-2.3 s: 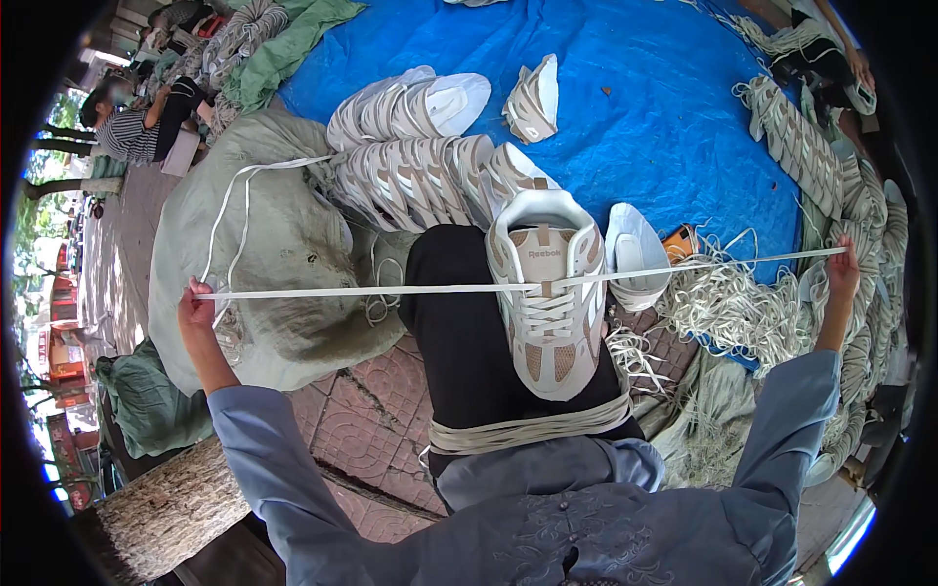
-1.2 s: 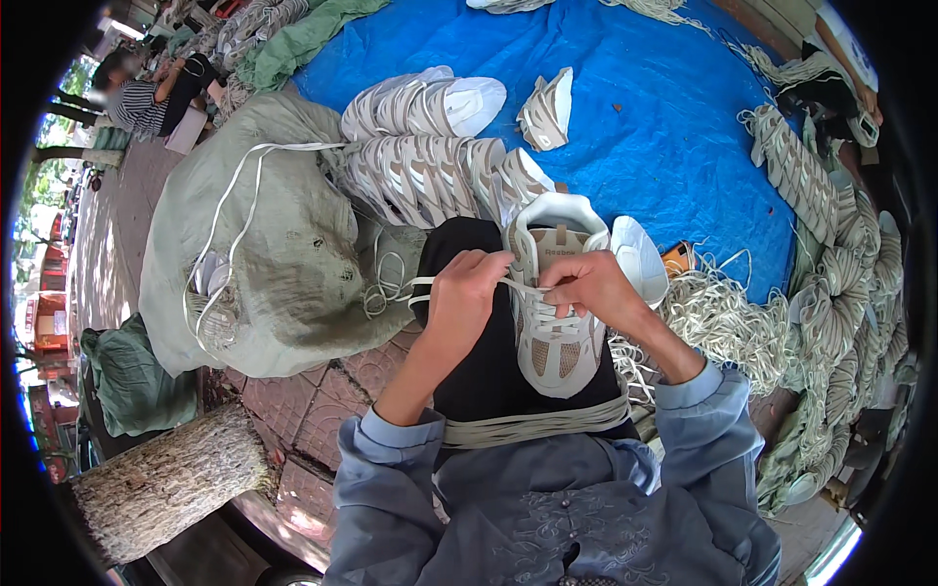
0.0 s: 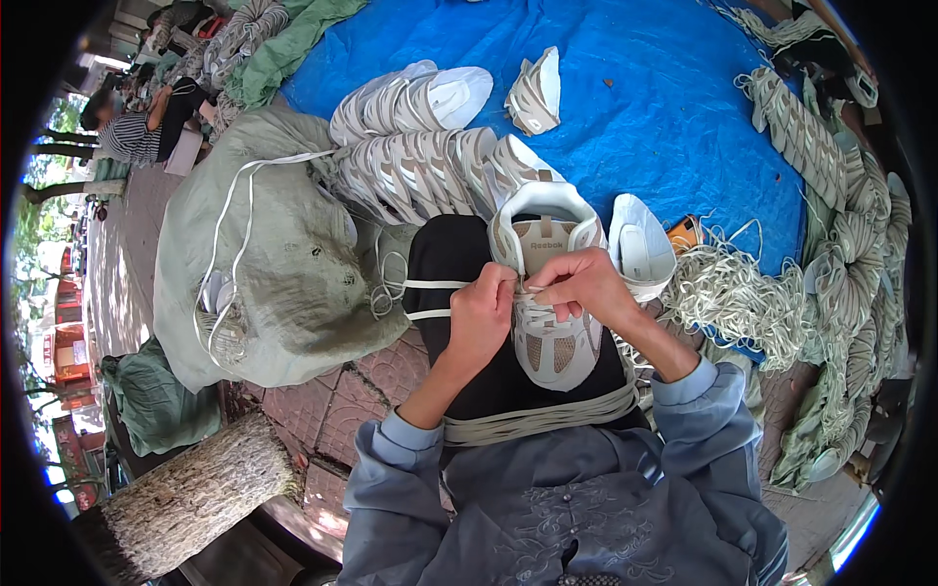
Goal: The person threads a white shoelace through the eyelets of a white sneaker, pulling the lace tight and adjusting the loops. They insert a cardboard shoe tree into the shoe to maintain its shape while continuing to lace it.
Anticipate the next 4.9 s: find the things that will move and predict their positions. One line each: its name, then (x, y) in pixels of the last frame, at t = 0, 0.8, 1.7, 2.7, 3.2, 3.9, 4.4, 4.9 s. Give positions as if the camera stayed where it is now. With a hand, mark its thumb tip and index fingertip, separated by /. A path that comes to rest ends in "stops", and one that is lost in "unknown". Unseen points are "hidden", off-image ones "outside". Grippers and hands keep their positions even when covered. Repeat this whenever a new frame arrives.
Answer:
white shoelace: (528, 297) (543, 297) (547, 300) (544, 267) (545, 270) (545, 272) (549, 270) (537, 278)
left hand: (509, 284)/(508, 280) (519, 284)/(513, 280) (557, 266)/(556, 270) (264, 232)/(268, 221) (237, 254)/(239, 245) (179, 284)/(177, 276) (236, 255)/(240, 248) (501, 261)/(501, 258)
right hand: (538, 299)/(533, 292) (579, 292)/(579, 286) (584, 275)/(587, 262) (747, 145)/(734, 143) (813, 171)/(804, 165) (817, 182)/(807, 171) (754, 186)/(750, 168) (546, 267)/(545, 258)

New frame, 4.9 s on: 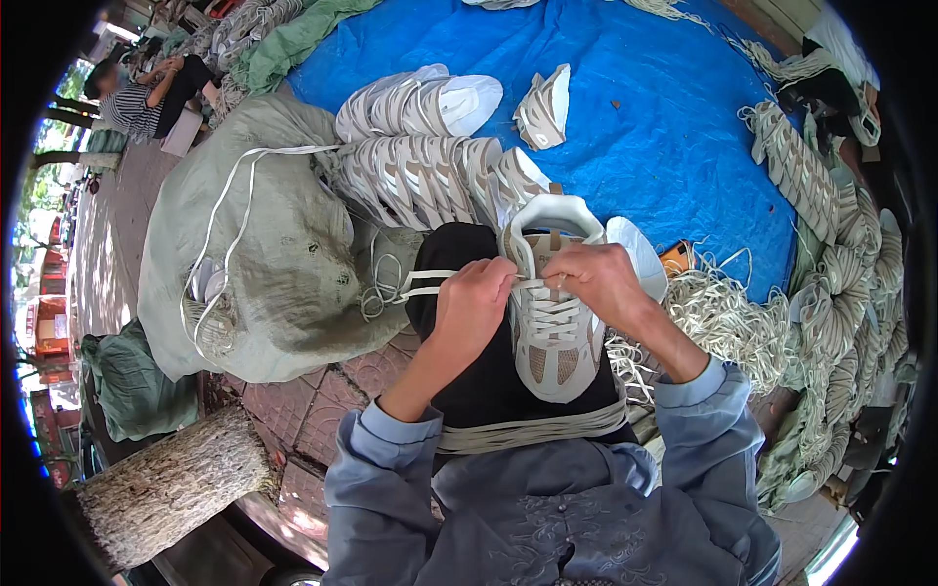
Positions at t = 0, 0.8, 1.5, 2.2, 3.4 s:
white shoelace: (542, 293) (552, 301) (564, 296) (549, 309) (561, 287)
left hand: (508, 274)/(509, 271) (520, 297)/(515, 287) (566, 281)/(563, 277) (562, 270)/(562, 278) (393, 255)/(410, 250)
right hand: (552, 283)/(551, 275) (587, 281)/(575, 273) (589, 286)/(588, 282) (586, 291)/(592, 293) (694, 264)/(682, 258)

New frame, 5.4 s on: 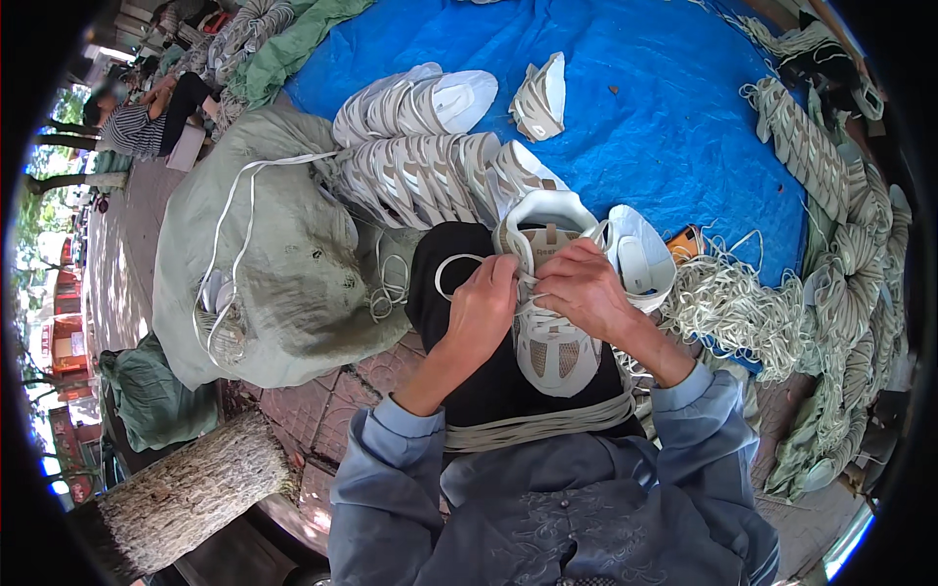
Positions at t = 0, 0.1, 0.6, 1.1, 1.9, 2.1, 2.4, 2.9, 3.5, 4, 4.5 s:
white shoelace: (529, 289) (529, 289) (530, 289) (550, 290) (552, 298) (547, 298) (545, 301) (546, 300) (543, 300) (547, 285) (543, 285)
left hand: (514, 276)/(512, 266) (511, 274)/(512, 263) (509, 264)/(513, 258) (513, 279)/(512, 266) (558, 244)/(554, 246) (565, 251)/(566, 250) (565, 261)/(565, 259) (562, 257)/(564, 259) (560, 260)/(558, 254) (511, 84)/(519, 80) (550, 208)/(536, 200)
right hand: (543, 301)/(545, 293) (542, 302)/(543, 292) (542, 303)/(543, 293) (575, 288)/(579, 276) (589, 263)/(595, 264) (592, 265)/(597, 268) (588, 274)/(593, 276) (587, 274)/(590, 269) (583, 264)/(586, 249) (579, 256)/(573, 240) (605, 266)/(599, 253)

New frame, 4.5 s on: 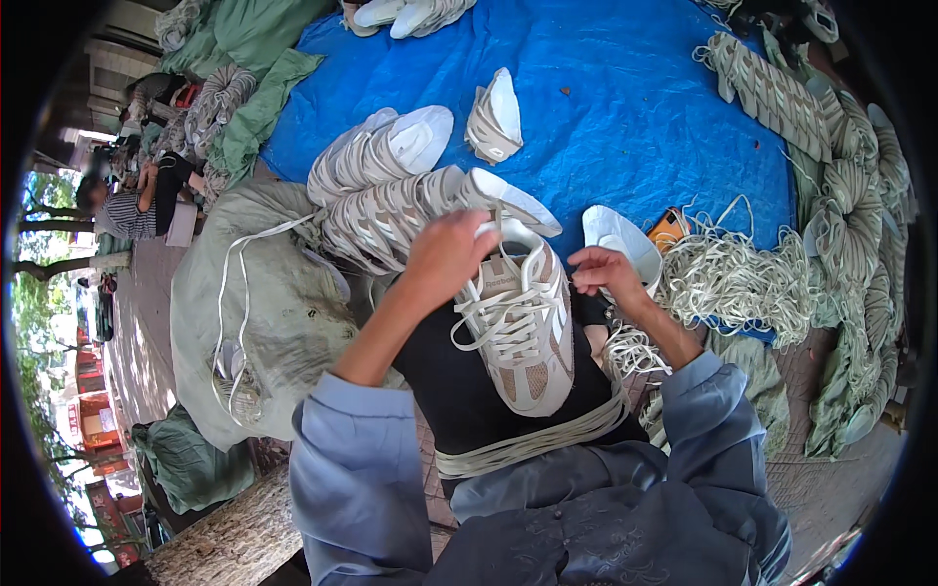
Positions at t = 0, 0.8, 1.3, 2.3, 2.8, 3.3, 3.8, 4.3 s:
white and beige sneaker upper: (516, 316) (501, 333) (389, 213) (477, 198) stops
white shoelace: (506, 311) (497, 333) (379, 239) hidden hidden hidden hidden hidden
white and beige sneaker upper: (623, 245) (619, 248) (674, 181) (521, 321) (511, 321) stops
white shoelace: hidden hidden hidden hidden hidden hidden (585, 320) (531, 313)
left hand: (497, 236)/(485, 230) (517, 284)/(501, 266) (378, 198)/(385, 179) (457, 310)/(453, 296) (509, 346)/(494, 314) (545, 392)/(544, 365) (437, 403)/(455, 414) (473, 362)/(481, 375)
right hand: (575, 275)/(568, 264) (624, 283)/(628, 279) (707, 122)/(675, 107) (489, 257)/(480, 237) (579, 333)/(576, 320) (595, 425)/(600, 420) (758, 210)/(761, 212) (601, 283)/(597, 285)

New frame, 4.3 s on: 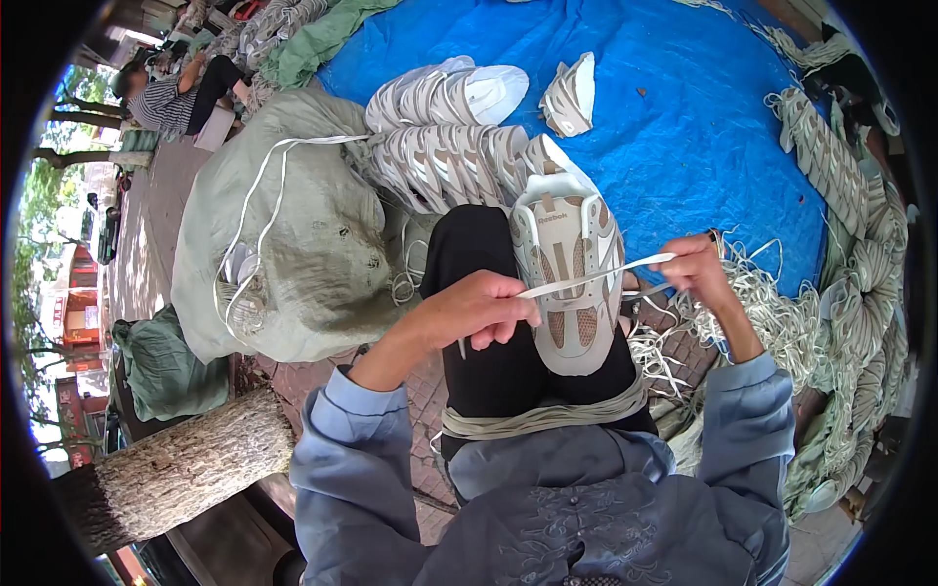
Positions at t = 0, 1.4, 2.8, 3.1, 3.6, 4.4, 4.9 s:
white shoelace: (594, 275) (584, 300) (580, 302) (581, 297) (577, 298) (589, 288) (564, 299)
left hand: (531, 308)/(531, 325) (584, 371)/(591, 336) (581, 369)/(589, 341) (583, 366)/(591, 338) (581, 367)/(590, 341) (554, 303)/(555, 298) (543, 307)/(544, 300)
right hand: (659, 267)/(653, 269) (596, 302)/(593, 295) (584, 301)/(585, 297) (589, 292)/(589, 292) (584, 293)/(584, 289) (584, 284)/(581, 280) (565, 296)/(561, 286)

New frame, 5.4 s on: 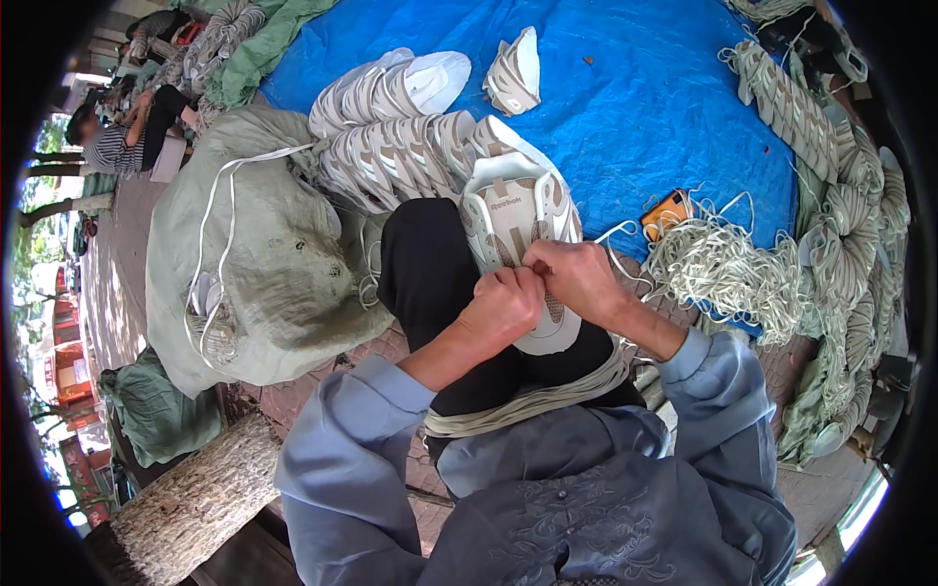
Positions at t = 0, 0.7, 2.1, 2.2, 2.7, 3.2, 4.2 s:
white and beige sneaker upper: (523, 251) (524, 253) (524, 266) (530, 265) (531, 265) (521, 270) (531, 271)
white shoelace: (538, 272) (530, 285) (486, 281) (490, 285) (507, 289) (512, 294) (525, 290)
left hand: (514, 290)/(512, 287) (519, 290)/(514, 289) (277, 277)/(289, 263) (211, 295)/(215, 284) (110, 440)/(111, 432) (137, 418)/(139, 413) (66, 433)/(64, 421)
right hand: (537, 268)/(536, 265) (538, 286)/(535, 274) (571, 269)/(563, 234) (592, 292)/(590, 260) (664, 232)/(661, 228) (860, 224)/(855, 214) (794, 216)/(792, 197)

